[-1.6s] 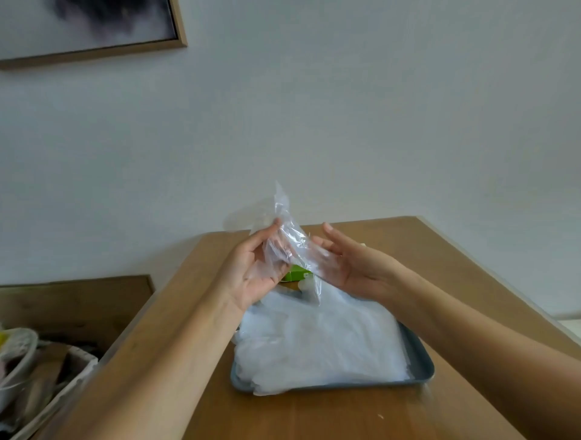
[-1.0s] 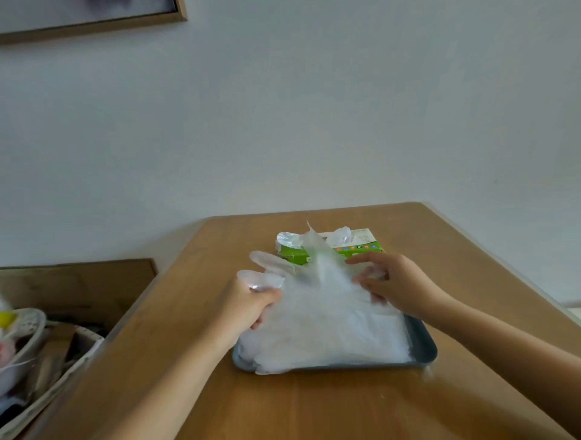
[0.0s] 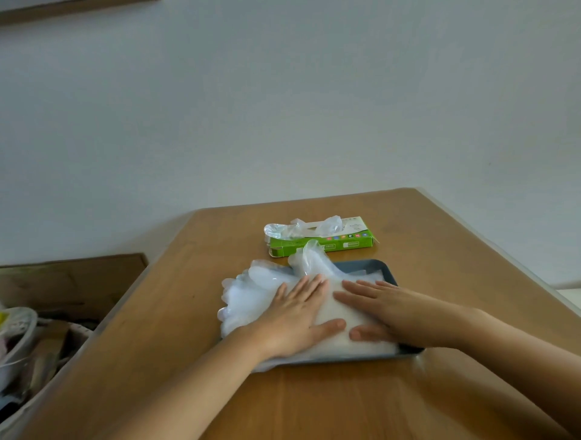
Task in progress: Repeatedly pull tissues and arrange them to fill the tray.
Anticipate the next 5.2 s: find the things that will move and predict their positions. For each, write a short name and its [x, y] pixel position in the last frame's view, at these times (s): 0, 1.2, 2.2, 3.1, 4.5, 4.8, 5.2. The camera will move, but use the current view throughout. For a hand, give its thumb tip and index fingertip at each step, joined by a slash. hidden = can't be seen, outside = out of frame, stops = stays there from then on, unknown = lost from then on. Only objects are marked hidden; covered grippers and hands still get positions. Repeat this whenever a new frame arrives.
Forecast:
clear plastic glove: [309, 228] [310, 222] [302, 191] [292, 258] [318, 311] stops
left hand: [342, 322]/[328, 277] [291, 218]/[287, 226] [252, 181]/[255, 184] [275, 241]/[276, 241] [331, 319]/[315, 274] [288, 312]/[281, 277] [300, 247]/[300, 232]
right hand: [347, 333]/[329, 287] [328, 255]/[330, 212] [329, 164]/[319, 165] [311, 208]/[319, 218] [337, 325]/[322, 283] [359, 309]/[345, 291] [330, 228]/[315, 234]

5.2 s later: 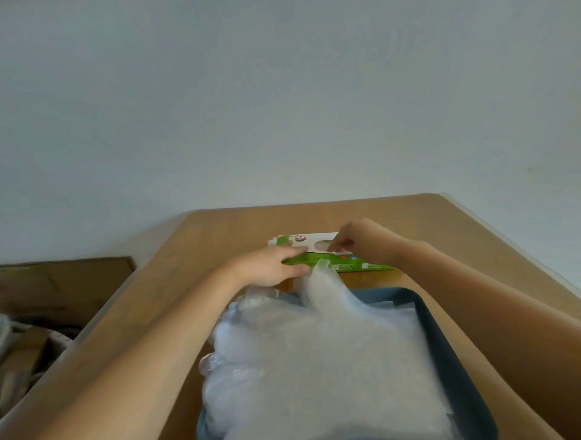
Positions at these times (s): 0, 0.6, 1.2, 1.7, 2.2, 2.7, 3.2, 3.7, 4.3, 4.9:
green and white glove box: [325, 252] [320, 252] [328, 251] [334, 252] [337, 260] [342, 258] [338, 254] [338, 254] [342, 254] [331, 254]
clear plastic glove: hidden hidden [343, 253] [332, 245] [341, 236] [344, 231] [342, 228] [327, 225] [333, 227] [376, 235]
left hand: [311, 267]/[309, 246] [311, 270]/[312, 252] [310, 269]/[314, 253] [308, 269]/[314, 254] [337, 229]/[332, 224] [354, 241]/[343, 228] [314, 225]/[314, 221] [311, 210]/[311, 209] [335, 250]/[341, 249] [331, 180]/[334, 171]
right hand: [346, 243]/[327, 249] [334, 246]/[335, 248] [334, 240]/[338, 207] [338, 240]/[336, 237] [341, 215]/[338, 228] [351, 212]/[350, 221] [377, 224]/[363, 219] [346, 225]/[345, 242] [355, 211]/[345, 220] [361, 183]/[358, 193]

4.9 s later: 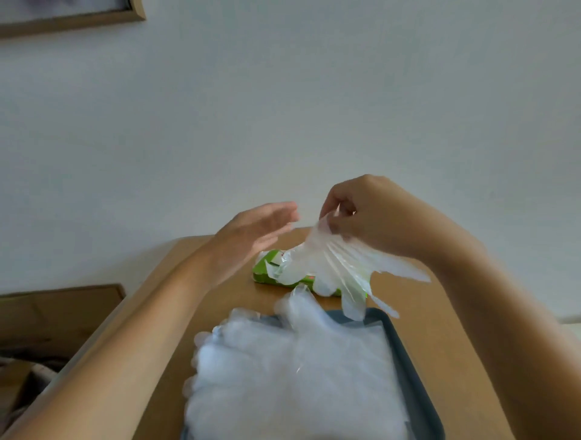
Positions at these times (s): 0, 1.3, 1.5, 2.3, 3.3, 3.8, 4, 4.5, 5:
clear plastic glove: [340, 261] [317, 375] [309, 371] [298, 382] [298, 382] [298, 382] [298, 382] hidden hidden
clear plastic glove: [289, 266] [289, 266] [289, 266] [289, 266] [300, 247] [343, 283] [349, 309] [306, 345] [293, 358]
left hand: [292, 219]/[303, 206] [321, 356]/[323, 337] [343, 415]/[344, 339] [259, 341]/[269, 315] [301, 284]/[286, 264] [289, 287]/[283, 276] [303, 228]/[315, 262] [310, 318]/[309, 324] [239, 348]/[221, 349]
right hand: [322, 218]/[320, 227] [324, 351]/[329, 350] [334, 337]/[333, 342] [332, 349]/[326, 326] [313, 211]/[303, 221] [331, 235]/[316, 250] [323, 257]/[309, 279] [317, 293]/[313, 280] [352, 331]/[343, 343]

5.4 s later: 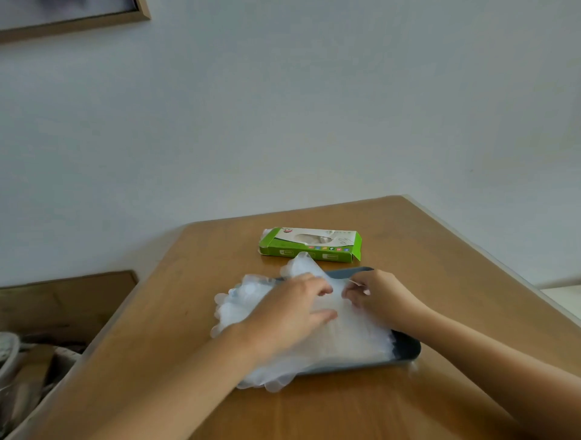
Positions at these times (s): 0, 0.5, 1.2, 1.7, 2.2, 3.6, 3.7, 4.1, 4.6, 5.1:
green and white glove box: [310, 245] [310, 245] [310, 245] [306, 260] [300, 256] stops
clear plastic glove: [322, 318] [320, 318] [306, 327] [306, 327] [306, 327] [306, 327] [306, 327] [306, 327] hidden hidden
clear plastic glove: hidden hidden hidden hidden [301, 253] [319, 256] [313, 268] [284, 266] [304, 306] [322, 315]
left hand: [337, 308]/[335, 288] [340, 350]/[323, 289] [277, 246]/[273, 236] [299, 263]/[293, 241] [294, 265]/[294, 237] [285, 232]/[287, 248] [274, 240]/[279, 254] [252, 263]/[257, 272] [260, 310]/[264, 299] [321, 321]/[325, 319]
right hand: [350, 291]/[352, 298] [340, 340]/[324, 294] [305, 243]/[308, 239] [306, 252]/[292, 258] [303, 243]/[303, 244] [345, 196]/[319, 233] [348, 236]/[317, 228] [308, 272]/[304, 261] [341, 284]/[344, 305] [344, 291]/[354, 313]

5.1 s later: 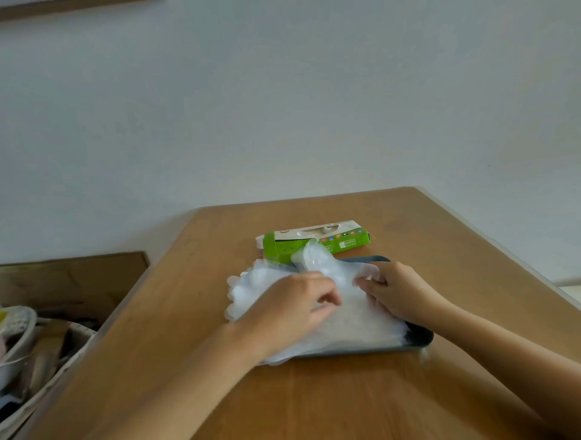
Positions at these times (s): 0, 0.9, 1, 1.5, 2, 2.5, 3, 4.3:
green and white glove box: [314, 239] [314, 239] [314, 239] [314, 239] [314, 239] [313, 238] [314, 237] [328, 230]
clear plastic glove: [331, 301] [316, 299] [317, 303] [318, 307] [316, 312] stops
clear plastic glove: hidden hidden hidden hidden hidden hidden [317, 240] [306, 248]
left hand: [335, 304]/[338, 303] [342, 326]/[338, 282] [342, 328]/[332, 278] [308, 326]/[288, 268] [301, 276]/[291, 254] [302, 255]/[294, 229] [303, 256]/[295, 228] [290, 219]/[290, 222]
right hand: [356, 277]/[366, 299] [334, 289]/[316, 264] [338, 321]/[323, 281] [351, 336]/[343, 279] [340, 264]/[349, 259] [312, 239]/[301, 239] [316, 230]/[316, 231] [332, 320]/[330, 228]

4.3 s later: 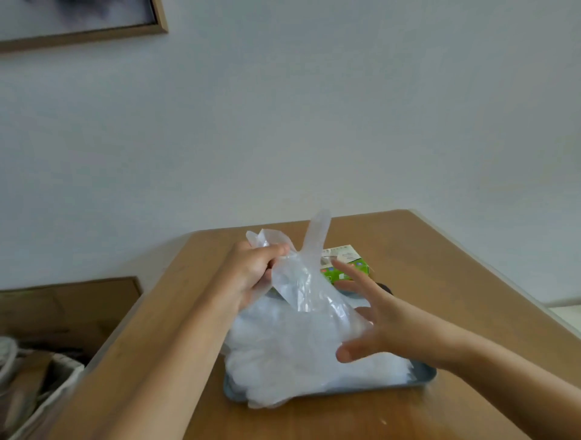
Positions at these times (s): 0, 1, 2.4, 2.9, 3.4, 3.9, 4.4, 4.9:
green and white glove box: [338, 263] [338, 263] [338, 263] [306, 260] [299, 261] [304, 261] [304, 254] [304, 254]
clear plastic glove: [304, 277] [335, 330] [321, 340] [320, 350] stops
clear plastic glove: hidden hidden hidden hidden hidden [313, 262] [326, 249] [328, 296]
left hand: [288, 249]/[288, 253] [344, 337]/[349, 318] [286, 372]/[286, 307] [280, 267]/[281, 257] [284, 273]/[284, 254] [291, 276]/[289, 257] [281, 216]/[298, 222] [319, 270]/[310, 283]
right hand: [334, 361]/[329, 260] [363, 308]/[371, 343] [372, 359]/[349, 314] [329, 248]/[308, 256] [316, 267]/[313, 269] [315, 253]/[315, 256] [326, 202]/[322, 210] [329, 255]/[326, 256]

